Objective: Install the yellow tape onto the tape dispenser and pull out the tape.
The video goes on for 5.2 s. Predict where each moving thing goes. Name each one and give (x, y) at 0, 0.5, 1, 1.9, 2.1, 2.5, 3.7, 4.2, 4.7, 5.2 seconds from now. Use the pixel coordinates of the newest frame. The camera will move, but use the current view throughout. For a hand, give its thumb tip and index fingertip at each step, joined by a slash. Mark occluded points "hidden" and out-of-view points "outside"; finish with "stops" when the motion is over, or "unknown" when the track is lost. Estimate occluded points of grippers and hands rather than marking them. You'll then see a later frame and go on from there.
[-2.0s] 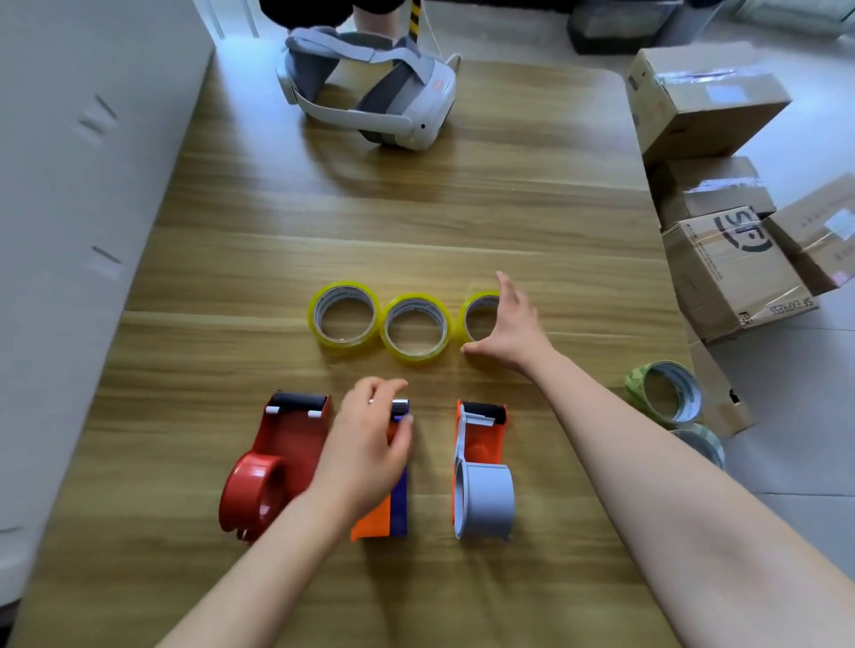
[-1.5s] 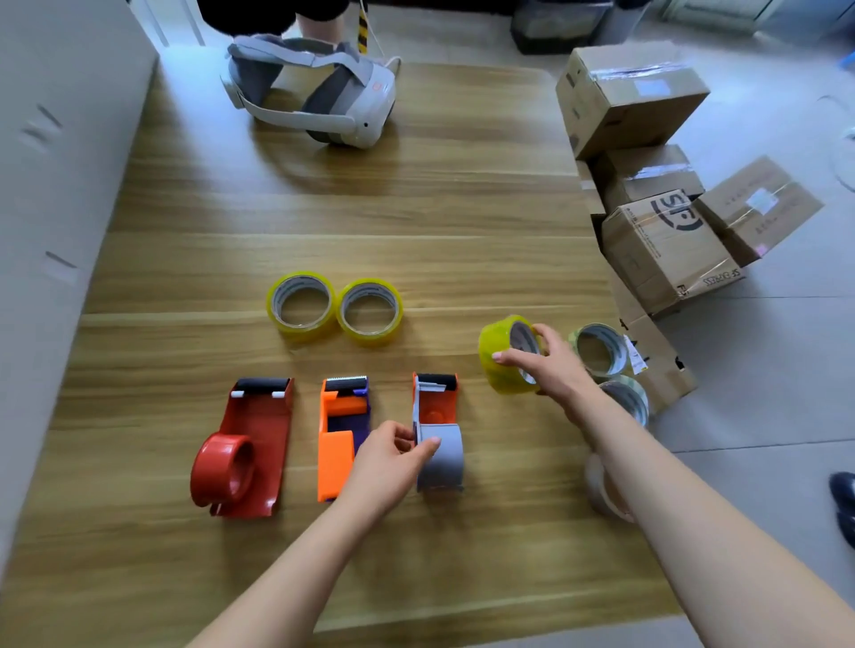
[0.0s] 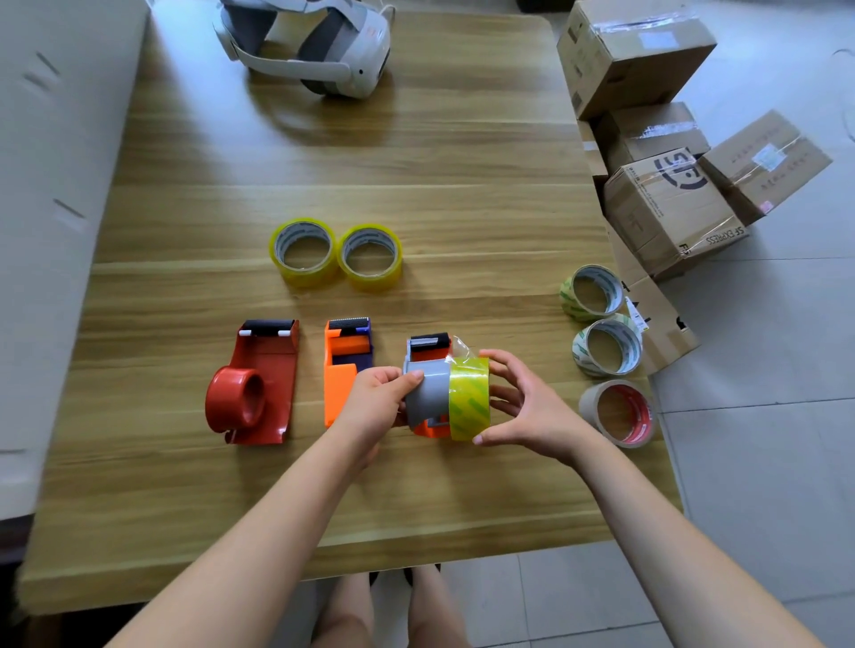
yellow tape roll: (469, 398) (468, 394) (445, 408) (438, 405) (442, 408) (428, 411) (430, 412) (432, 406) (428, 399) (425, 400)
orange and grey tape dispenser: (427, 385) (420, 389) (407, 406) (406, 398) (408, 403) (431, 400) (426, 390) (421, 383) stops
left hand: (422, 373)/(424, 391) (436, 350)/(445, 376) (447, 405)/(444, 388) (435, 397)/(442, 384) (444, 398)/(444, 385) (405, 345)/(446, 386) (430, 432)/(435, 416) (439, 424)/(439, 399) (432, 399)/(439, 392) (430, 394)/(437, 394)
right hand: (474, 452)/(472, 359) (471, 444)/(469, 354) (473, 400)/(467, 372) (464, 391)/(460, 389) (452, 423)/(445, 368) (430, 444)/(430, 365) (426, 426)/(434, 372) (415, 389)/(419, 372) (416, 375)/(415, 379) (426, 363)/(425, 364)

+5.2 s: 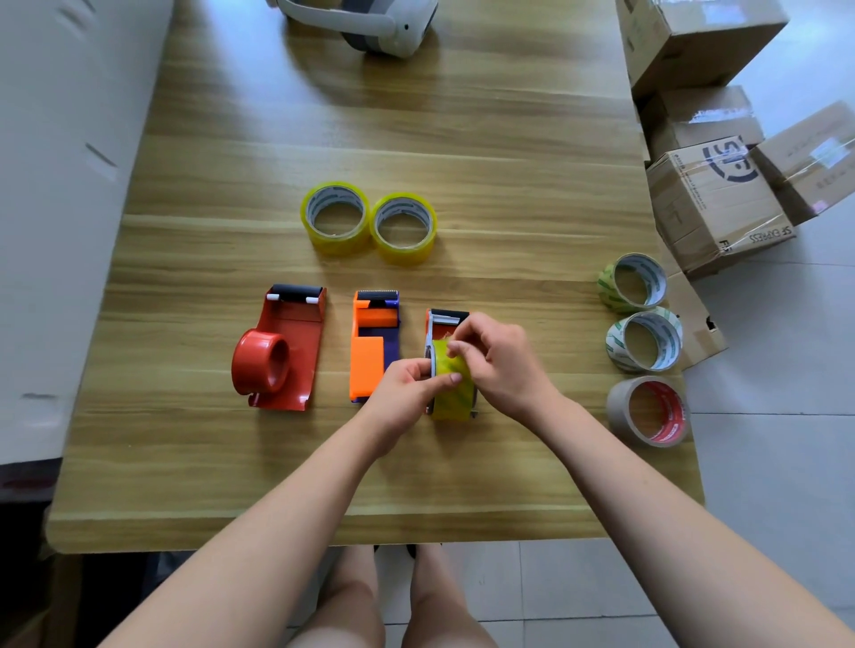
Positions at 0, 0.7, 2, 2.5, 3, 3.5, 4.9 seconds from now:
yellow tape roll: (453, 379) (454, 384) (461, 375) (456, 375) (459, 371) (499, 372) (482, 376)
orange and grey tape dispenser: (445, 359) (445, 362) (441, 373) (438, 374) (425, 362) (424, 377) (450, 371)
left hand: (458, 375)/(464, 374) (447, 407)/(458, 390) (428, 351)/(441, 366) (422, 346)/(437, 359) (440, 330)/(425, 355) (417, 343)/(415, 363) (454, 367)/(461, 359)
right hand: (457, 341)/(456, 343) (455, 426)/(461, 336) (460, 436)/(460, 334) (466, 427)/(469, 346) (465, 400)/(457, 334) (492, 384)/(509, 348) (468, 378)/(470, 351)

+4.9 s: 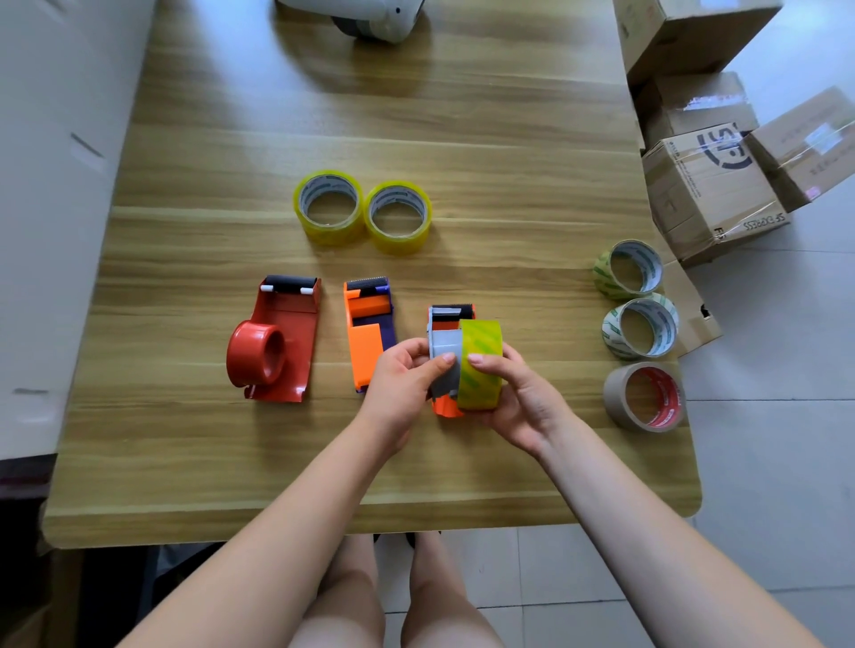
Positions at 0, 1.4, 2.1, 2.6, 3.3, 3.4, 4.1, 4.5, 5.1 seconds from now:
yellow tape roll: (480, 363) (453, 364) (454, 355) (455, 369) (453, 376) (451, 378) (452, 377) (452, 369) (445, 372)
left hand: (451, 355)/(459, 347) (430, 395)/(450, 349) (453, 404)/(449, 338) (456, 409)/(457, 360) (467, 422)/(468, 395) (465, 424)/(467, 396) (473, 392)/(467, 380) (469, 407)/(467, 387) (460, 416)/(459, 386)
right hand: (465, 365)/(467, 339) (447, 409)/(464, 373) (456, 406)/(467, 377) (457, 410)/(472, 397) (484, 366)/(456, 348) (482, 376)/(457, 356) (464, 344)/(467, 352) (515, 283)/(513, 296) (553, 293)/(552, 300)

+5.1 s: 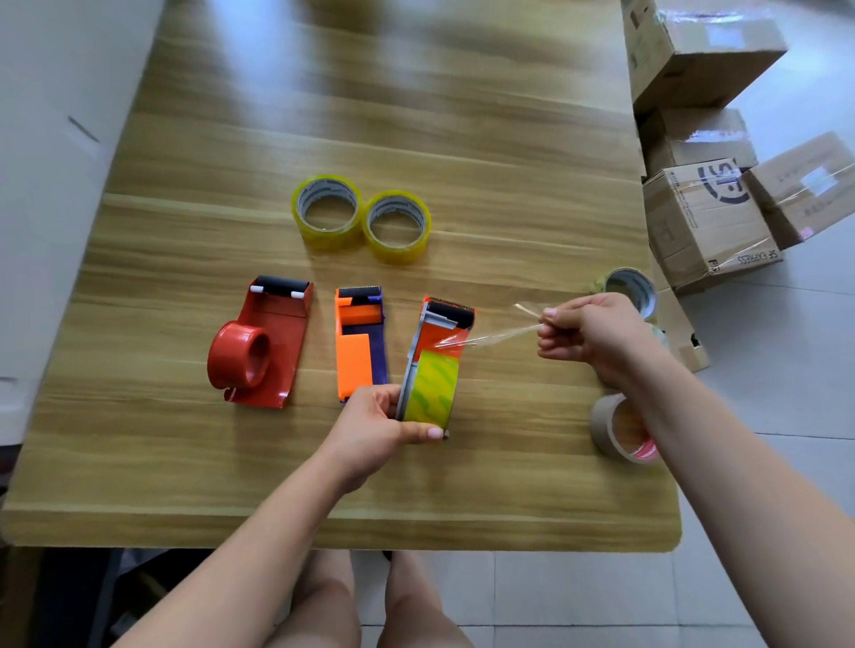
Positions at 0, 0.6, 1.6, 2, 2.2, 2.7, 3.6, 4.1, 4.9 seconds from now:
yellow tape roll: (432, 390) (435, 404) (434, 422) (432, 429) (429, 425) (426, 429) (440, 439) (445, 457) (442, 470)
orange and grey tape dispenser: (436, 363) (440, 373) (442, 387) (438, 393) (437, 389) (435, 393) (449, 401) (452, 418) (449, 429)
left hand: (443, 437)/(444, 407) (444, 456)/(447, 429) (443, 477)/(442, 453) (440, 481)/(438, 459) (437, 479)/(434, 457) (432, 482)/(435, 455) (442, 498)/(445, 466) (470, 479)/(456, 493) (452, 506)/(456, 498)
right hand: (546, 318)/(544, 325) (548, 294)/(541, 300) (559, 321)/(544, 310) (533, 339)/(530, 336) (542, 344)/(540, 344) (545, 342)/(544, 344) (542, 314)/(532, 314) (519, 294)/(502, 296) (492, 293)/(478, 294)

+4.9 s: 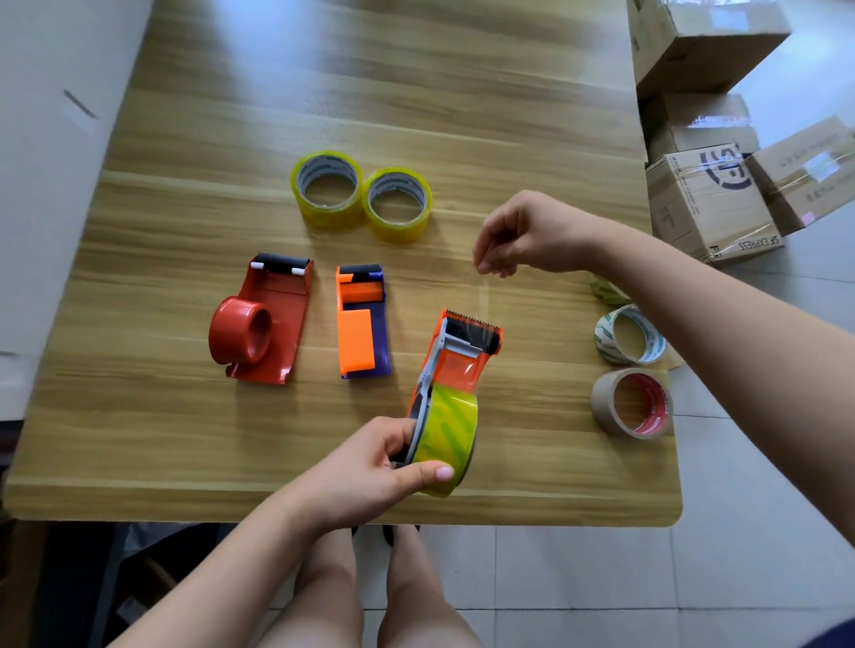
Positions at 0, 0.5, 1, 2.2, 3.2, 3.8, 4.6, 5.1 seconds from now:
yellow tape roll: (445, 438) (425, 428) (430, 443) (426, 441) (411, 342) (436, 271) (443, 320) (451, 346)
orange and grey tape dispenser: (452, 397) (436, 387) (441, 395) (441, 388) (433, 282) (445, 280) (450, 308) (454, 327)
left hand: (455, 470)/(458, 465) (427, 456)/(439, 450) (431, 480)/(440, 478) (427, 494)/(448, 447) (409, 412)/(444, 318) (461, 266)/(468, 244) (469, 336)/(472, 305) (477, 372)/(475, 342)
right hand: (494, 265)/(480, 265) (512, 274)/(508, 273) (492, 274)/(485, 270) (512, 191)/(506, 184) (484, 311)/(479, 297) (417, 392)/(408, 369) (448, 386)/(446, 387) (442, 399)/(435, 396)

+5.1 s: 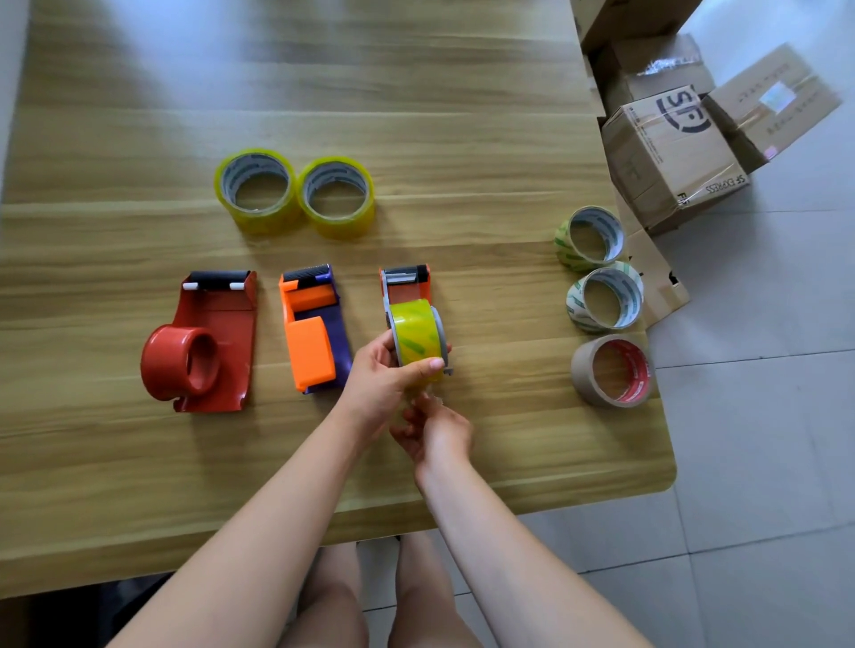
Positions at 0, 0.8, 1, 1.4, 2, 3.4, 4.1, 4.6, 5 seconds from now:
yellow tape roll: (335, 195) (335, 195) (335, 195) (335, 195) (331, 190) (332, 290) (367, 251) (344, 230) (297, 258)
orange and blue tape dispenser: (314, 329) (314, 329) (314, 329) (314, 329) (304, 328) (267, 294) (236, 284) (244, 210) (245, 221)
left hand: (442, 367)/(438, 335) (433, 374)/(408, 332) (396, 352)/(390, 344) (281, 354)/(284, 354) (305, 336)/(287, 349) (268, 279)/(270, 286) (233, 268)/(241, 273) (238, 204)/(253, 209) (253, 242)/(274, 256)
right hand: (416, 398)/(407, 396) (429, 425)/(442, 439) (490, 391)/(484, 404) (522, 255)/(520, 265) (369, 228)/(350, 210) (319, 306)/(314, 300) (382, 277)/(393, 238) (345, 179)/(342, 200) (267, 210)/(289, 221)

